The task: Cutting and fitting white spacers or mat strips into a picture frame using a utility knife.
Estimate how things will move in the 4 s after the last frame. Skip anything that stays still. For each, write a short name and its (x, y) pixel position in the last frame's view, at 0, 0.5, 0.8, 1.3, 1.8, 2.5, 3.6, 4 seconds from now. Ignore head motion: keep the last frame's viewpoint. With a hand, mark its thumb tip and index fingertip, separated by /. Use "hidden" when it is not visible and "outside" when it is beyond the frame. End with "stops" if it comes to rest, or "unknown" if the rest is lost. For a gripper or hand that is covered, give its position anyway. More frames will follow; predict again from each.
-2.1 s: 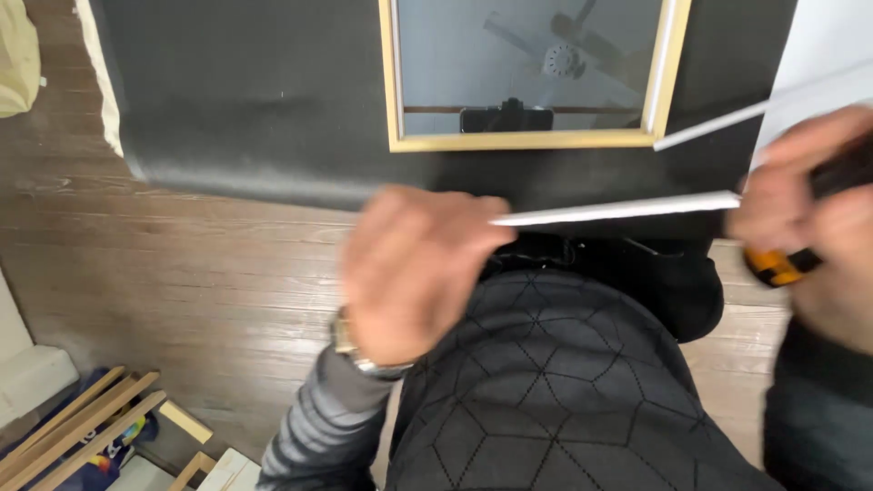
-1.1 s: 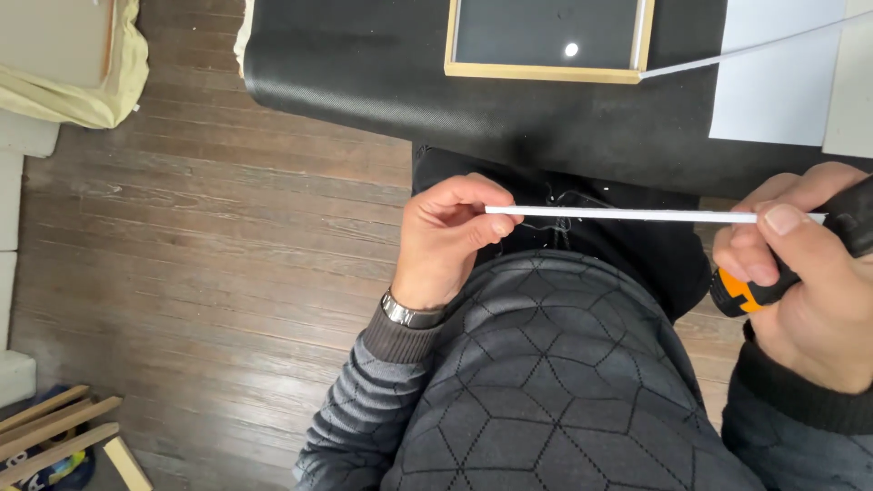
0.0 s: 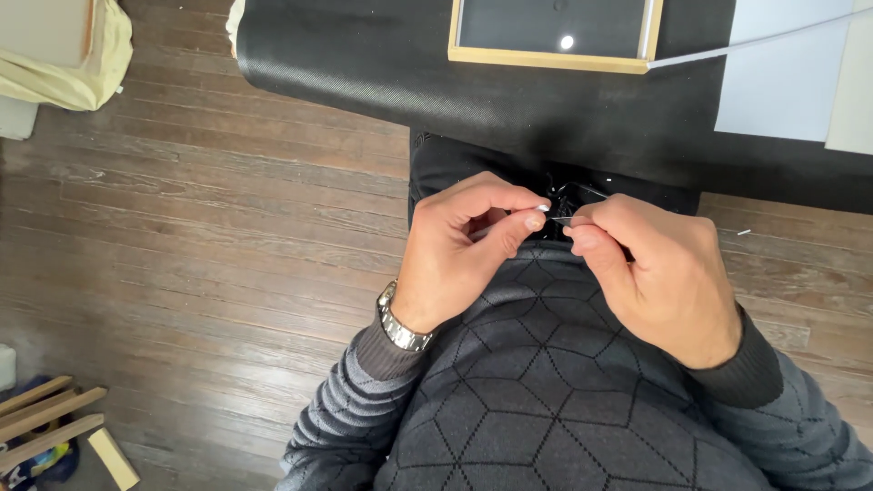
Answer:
short white spacer strip: (525, 213) (490, 229) (488, 233) (488, 233) (491, 232) (493, 235) (522, 207) (524, 215)
orange and black utility knife: (634, 239) (630, 239) (630, 240) (630, 240) (627, 244) (633, 245) (639, 255) (611, 252)
left hand: (536, 219)/(541, 203) (538, 224)/(539, 211) (541, 225)/(543, 209) (543, 227)/(545, 212) (546, 224)/(546, 210) (550, 231)/(550, 207) (557, 240)/(552, 175) (551, 232)/(551, 185)
right hand: (580, 226)/(581, 224) (575, 225)/(583, 224) (573, 227)/(582, 225) (572, 226)/(581, 223) (571, 228)/(581, 229) (580, 224)/(590, 226) (584, 230)/(581, 219) (567, 224)/(559, 224)

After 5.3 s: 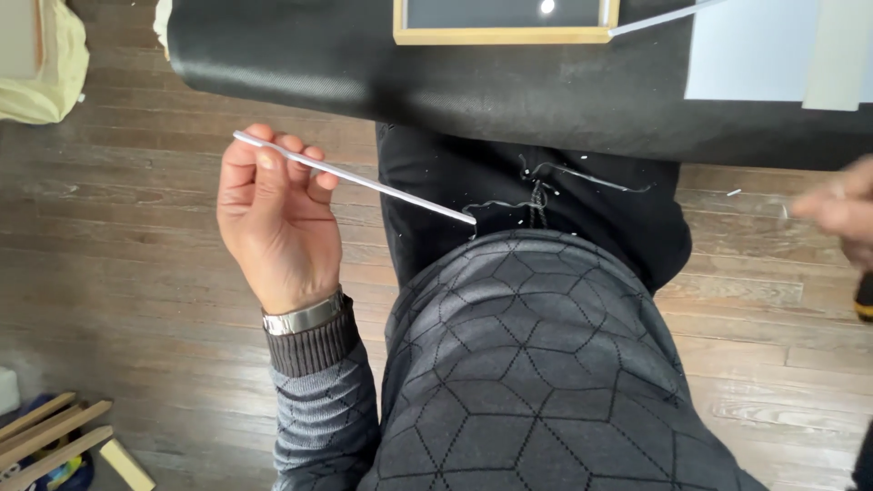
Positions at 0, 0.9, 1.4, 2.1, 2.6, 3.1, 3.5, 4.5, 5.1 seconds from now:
short white spacer strip: (355, 179) (549, 230) (464, 204) (232, 186) (452, 177) (487, 180) (519, 176) (696, 122) (698, 129)
orange and black utility knife: (865, 284) (710, 201) (740, 223) (765, 114) (778, 59) (785, 47) stops
thin translucent tape backing: (780, 207) (599, 168) (565, 157) hidden hidden hidden hidden hidden (462, 197)
left hand: (262, 155)/(264, 134) (559, 200)/(568, 182) (441, 167)/(447, 147) (234, 185)/(232, 170) (371, 151)/(383, 135) (445, 154)/(458, 139) (510, 190)/(505, 135) (336, 231)/(330, 213) (459, 209)/(467, 189)
right hand: (809, 193)/(798, 182) (664, 170)/(613, 187) (719, 174)/(659, 185) (774, 104)/(784, 86) (706, 104)/(719, 47) (562, 160)/(568, 133) (517, 180)/(519, 168) (724, 113)/(704, 127) (729, 118)/(721, 123)

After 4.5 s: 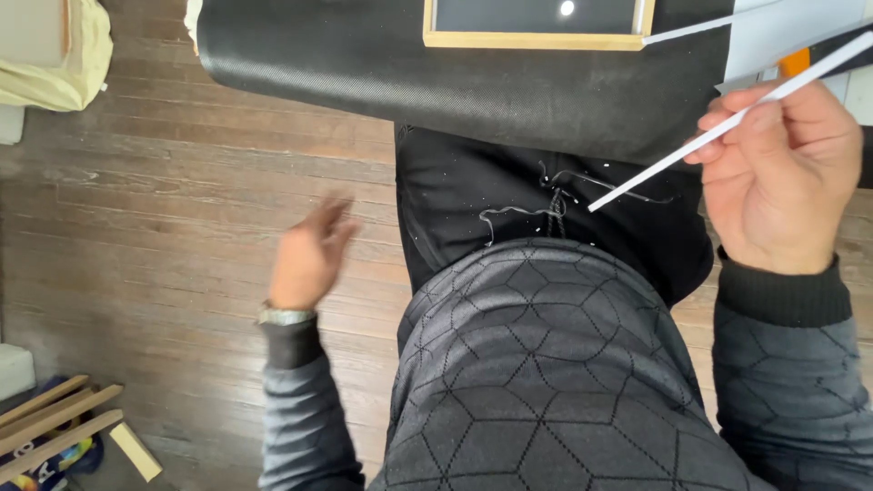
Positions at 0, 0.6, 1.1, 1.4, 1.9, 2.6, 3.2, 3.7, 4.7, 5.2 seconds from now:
short white spacer strip: (731, 123) (733, 131) (696, 148) (700, 149) (638, 188) (601, 217) (524, 227) (679, 171) (605, 180) (596, 177)
thin translucent tape backing: hidden (483, 194) (462, 197) (455, 242) hidden hidden hidden hidden hidden hidden
left hand: (355, 223)/(349, 205) (479, 206)/(489, 186) (476, 176)/(462, 148) (473, 199)/(467, 153) (588, 248)/(577, 174) (584, 238)/(551, 233) (604, 220)/(569, 221) (370, 226)/(373, 216) (469, 203)/(471, 185) (465, 185)/(468, 190)
right hand: (762, 114)/(739, 128) (768, 120)/(758, 125) (741, 129)/(731, 130) (743, 127)/(735, 134) (637, 185)/(641, 177) (677, 180)/(655, 189) (604, 196)/(626, 197) (816, 142)/(808, 165) (749, 147)/(747, 160) (726, 154)/(729, 151)

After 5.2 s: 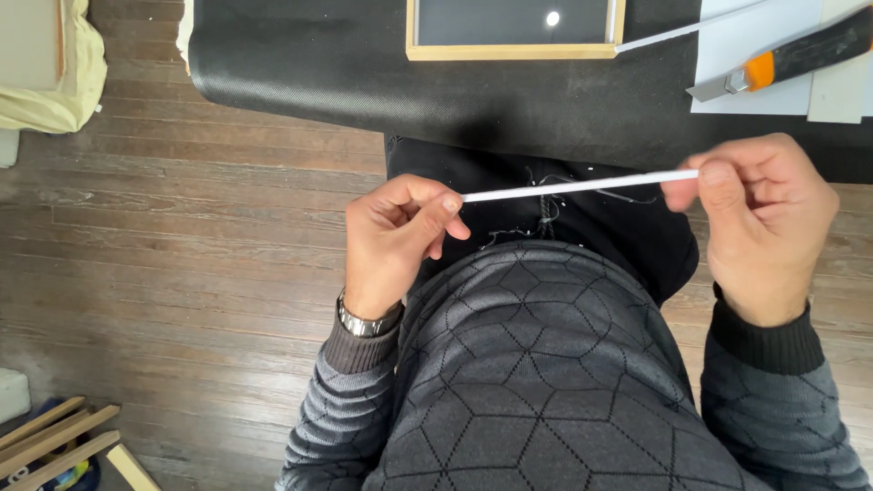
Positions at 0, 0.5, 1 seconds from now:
short white spacer strip: (580, 185) (614, 185) (544, 175)
left hand: (453, 196)/(456, 201) (486, 201)/(489, 206) (425, 183)/(431, 192)
right hand: (703, 161)/(706, 158) (525, 201)/(522, 190) (737, 190)/(745, 165)

